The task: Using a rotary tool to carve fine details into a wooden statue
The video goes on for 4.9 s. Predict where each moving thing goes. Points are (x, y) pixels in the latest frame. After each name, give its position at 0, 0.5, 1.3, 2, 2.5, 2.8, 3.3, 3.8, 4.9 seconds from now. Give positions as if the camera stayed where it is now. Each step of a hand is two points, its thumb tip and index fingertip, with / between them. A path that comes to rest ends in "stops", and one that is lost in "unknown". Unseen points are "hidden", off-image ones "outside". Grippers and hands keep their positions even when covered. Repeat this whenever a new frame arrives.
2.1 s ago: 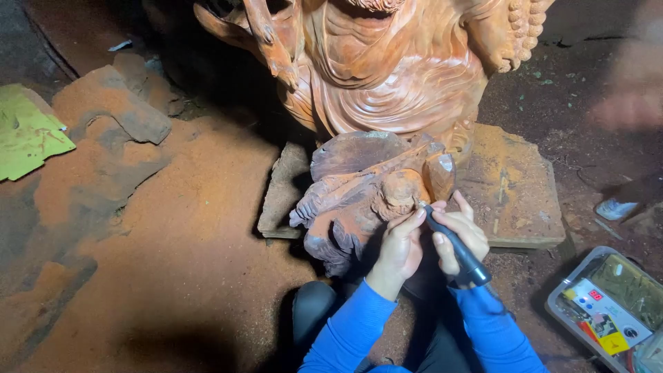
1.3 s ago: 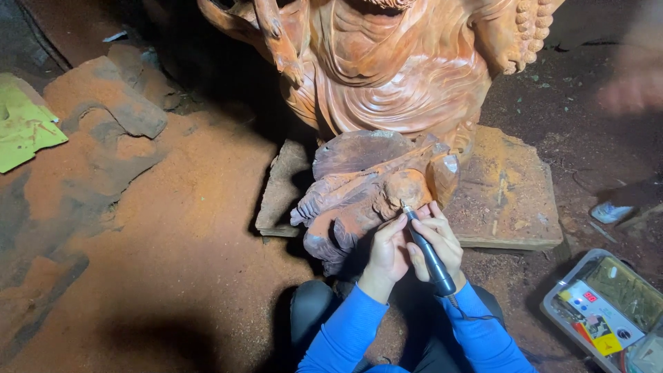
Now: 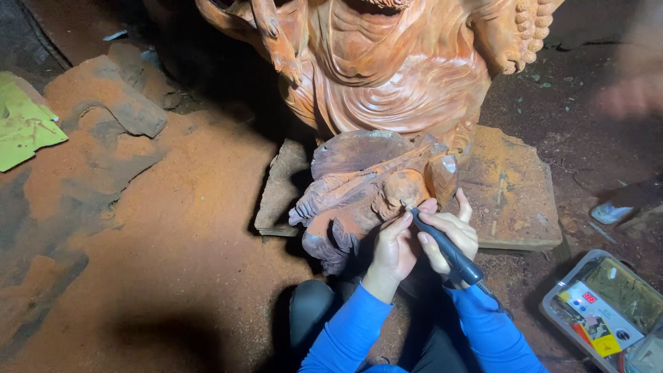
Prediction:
black corded rotary tool: (446, 247) (454, 244) (458, 245) (426, 261) (422, 256) (435, 262) (452, 241) (453, 238) (457, 235)
left hand: (412, 212)/(430, 203) (415, 210)/(430, 204) (423, 210)/(431, 200) (427, 215)/(431, 215) (423, 208)/(424, 219) (419, 218)/(424, 216) (414, 211)/(420, 201) stops
right hand: (419, 235)/(420, 217) (429, 232)/(426, 216) (435, 229)/(433, 215) (407, 245)/(424, 224) (406, 240)/(421, 219) (413, 254)/(421, 229) (429, 225)/(423, 213) (428, 223)/(421, 211) (430, 219)/(425, 211)

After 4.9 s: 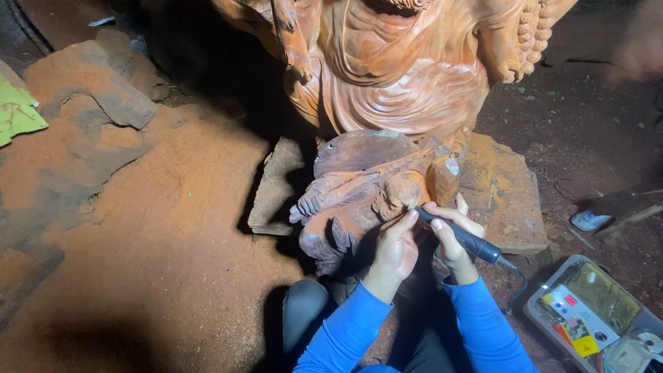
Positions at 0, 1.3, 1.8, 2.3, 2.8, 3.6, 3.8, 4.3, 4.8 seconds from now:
black corded rotary tool: (460, 235) (466, 234) (468, 234) (467, 232) (429, 261) (469, 227) (472, 228) (475, 226) (447, 248)
left hand: (416, 209)/(420, 204) (423, 208)/(427, 200) (424, 209)/(428, 201) (420, 208)/(425, 200) (417, 217)/(423, 215) (425, 202)/(433, 200) (425, 203)/(430, 200) (427, 202)/(430, 196) (414, 214)/(423, 206)
right hand: (435, 219)/(429, 210) (441, 218)/(434, 210) (443, 218)/(436, 209) (439, 217)/(433, 207) (410, 253)/(421, 226) (439, 216)/(434, 209) (440, 215)/(435, 209) (444, 213)/(439, 207) (424, 237)/(419, 221)

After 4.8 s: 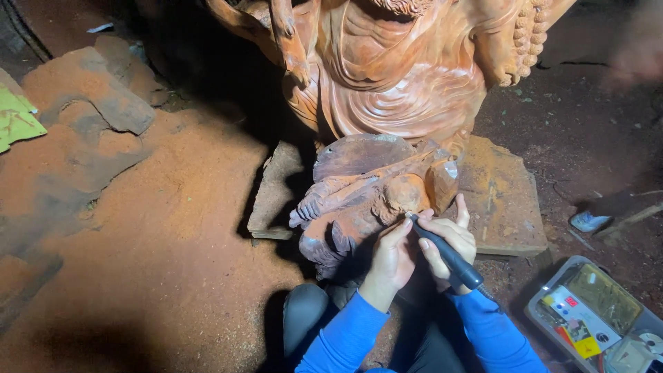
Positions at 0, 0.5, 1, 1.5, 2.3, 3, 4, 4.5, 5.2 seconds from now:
black corded rotary tool: (446, 252) (441, 248) (450, 288) (354, 273) (380, 302) (416, 282) (409, 270) (418, 271) (428, 272)
left hand: (414, 217)/(423, 209) (408, 212)/(424, 208) (434, 249)/(447, 243) (334, 246)/(349, 246) (373, 269)/(387, 271) (420, 252)/(426, 254) (408, 244)/(417, 243) (416, 243)/(425, 244) (431, 240)/(436, 246)
right hand: (424, 241)/(419, 225) (417, 236)/(414, 219) (425, 279)/(437, 252) outside/(411, 345) (459, 331)/(462, 331) (409, 285)/(415, 247) (410, 277)/(416, 243) (416, 278)/(421, 241) (423, 277)/(427, 240)

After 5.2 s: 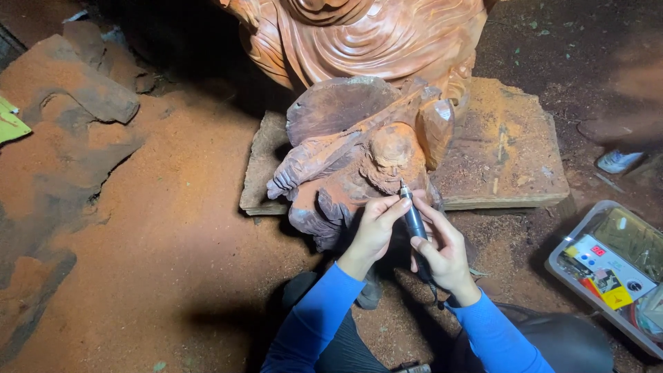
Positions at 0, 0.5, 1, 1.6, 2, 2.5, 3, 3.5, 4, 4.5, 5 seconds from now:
black corded rotary tool: (417, 232) (416, 230) (397, 235) (386, 236) (410, 234) (404, 225) (412, 250) (433, 232) (419, 225) (409, 226) (436, 239)
left hand: (416, 196)/(424, 202) (417, 195)/(423, 202) (401, 200)/(417, 199) (407, 202)/(413, 203) (402, 210)/(408, 209) (398, 199)/(404, 199) (402, 216)/(417, 218) (396, 199)/(416, 183) (388, 189)/(416, 182) (385, 181)/(395, 182) (400, 204)/(432, 193)
right hand: (414, 238)/(415, 197) (413, 237)/(415, 195) (393, 250)/(408, 200) (381, 252)/(405, 202) (411, 246)/(409, 211) (404, 235)/(401, 201) (419, 260)/(409, 222) (407, 227)/(405, 202) (394, 214)/(394, 194) (385, 214)/(384, 195) (399, 220)/(407, 207)

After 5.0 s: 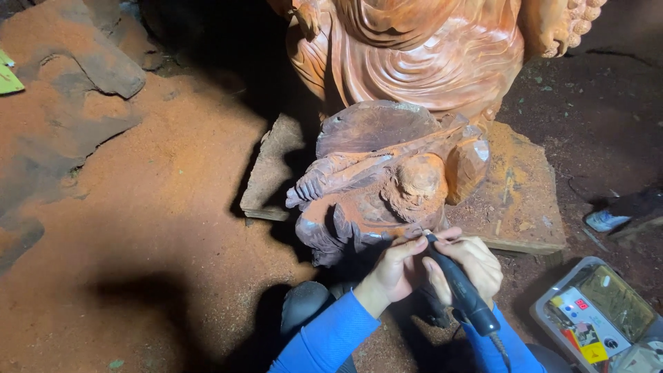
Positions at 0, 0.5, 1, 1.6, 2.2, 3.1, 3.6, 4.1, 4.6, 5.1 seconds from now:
black corded rotary tool: (460, 283) (435, 268) (451, 277) (445, 271) (474, 252) (470, 252) (473, 254) (456, 249) (460, 249) (487, 233)
left hand: (424, 240)/(455, 233) (410, 223)/(439, 217) (434, 236)/(449, 218) (428, 227)/(442, 217) (433, 224)/(438, 228) (432, 225)/(434, 232) (440, 233)/(446, 248) (440, 230)/(446, 241) (449, 230)/(452, 240) (457, 228)/(458, 221)
right hand: (428, 259)/(437, 246) (414, 247)/(422, 226) (434, 261)/(448, 240) (426, 254)/(436, 230) (452, 242)/(439, 224) (454, 243)/(442, 222) (503, 261)/(465, 233) (471, 258)/(455, 231) (477, 255)/(459, 232) (500, 232)/(472, 214)

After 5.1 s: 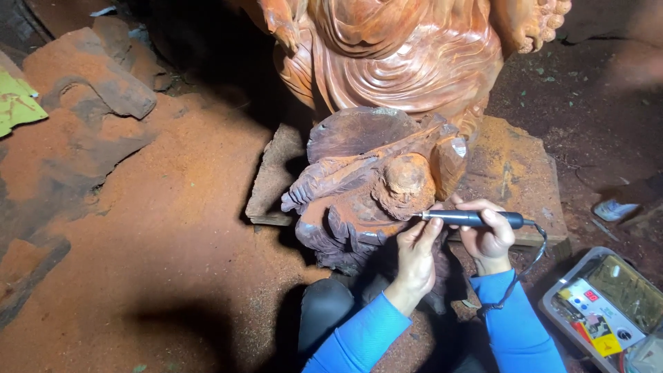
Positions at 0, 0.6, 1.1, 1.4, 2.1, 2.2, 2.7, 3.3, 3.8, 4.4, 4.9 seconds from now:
black corded rotary tool: (472, 219) (469, 213) (469, 212) (476, 222) (432, 261) (431, 259) (431, 255) (415, 257) (412, 253) (413, 254) (404, 293)
left hand: (441, 215)/(443, 209) (439, 209)/(440, 199) (443, 207)/(440, 198) (446, 213)/(447, 205) (427, 228)/(436, 228) (426, 227)/(435, 224) (426, 223)/(433, 213) (419, 230)/(428, 228) (417, 225)/(425, 223) (419, 224)/(426, 223) (420, 258)/(424, 274)
right hand: (487, 217)/(461, 202) (479, 212)/(456, 199) (480, 208)/(456, 197) (487, 223)/(462, 206) (429, 267)/(434, 233) (428, 265)/(432, 231) (430, 262)/(432, 228) (408, 270)/(423, 236) (406, 264)/(420, 231) (409, 263)/(423, 230) (401, 305)/(393, 276)

